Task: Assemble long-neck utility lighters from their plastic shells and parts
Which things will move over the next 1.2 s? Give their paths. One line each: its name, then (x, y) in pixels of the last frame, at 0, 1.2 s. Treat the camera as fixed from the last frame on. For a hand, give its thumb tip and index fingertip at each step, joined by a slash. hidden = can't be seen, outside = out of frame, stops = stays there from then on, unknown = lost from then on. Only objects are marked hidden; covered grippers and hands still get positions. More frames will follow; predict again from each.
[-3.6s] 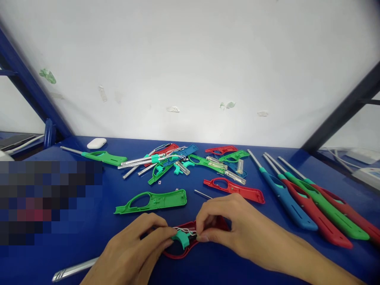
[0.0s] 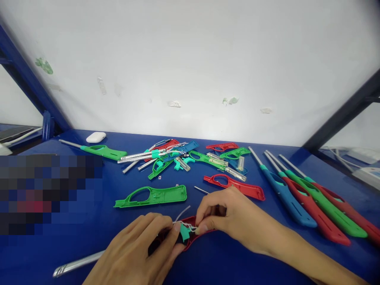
left hand: (178, 246)/(184, 236) (170, 232)/(179, 225)

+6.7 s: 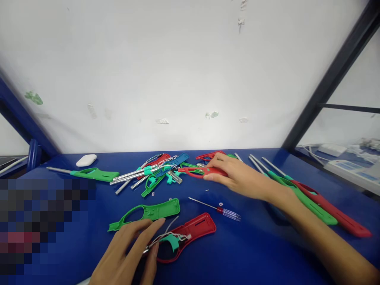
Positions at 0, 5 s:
red lighter shell half (cover): (207, 172) (197, 185)
right hand: (205, 176)/(207, 178) (204, 190)/(206, 197)

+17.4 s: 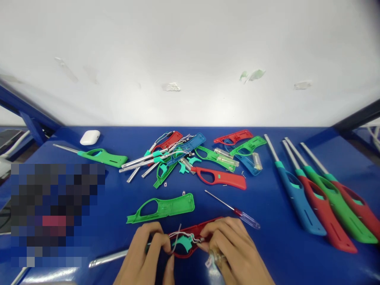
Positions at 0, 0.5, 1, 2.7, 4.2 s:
metal lighter neck with teal trigger and wires: (182, 241) (182, 240) (184, 240) (186, 237) (188, 235)
clear fuel tank: (215, 262) (215, 261) (215, 262) (219, 264) (218, 230)
right hand: (209, 239)/(209, 255) (210, 239)/(211, 258) (209, 239)/(211, 257) (207, 238)/(214, 257) (216, 233)/(207, 222)

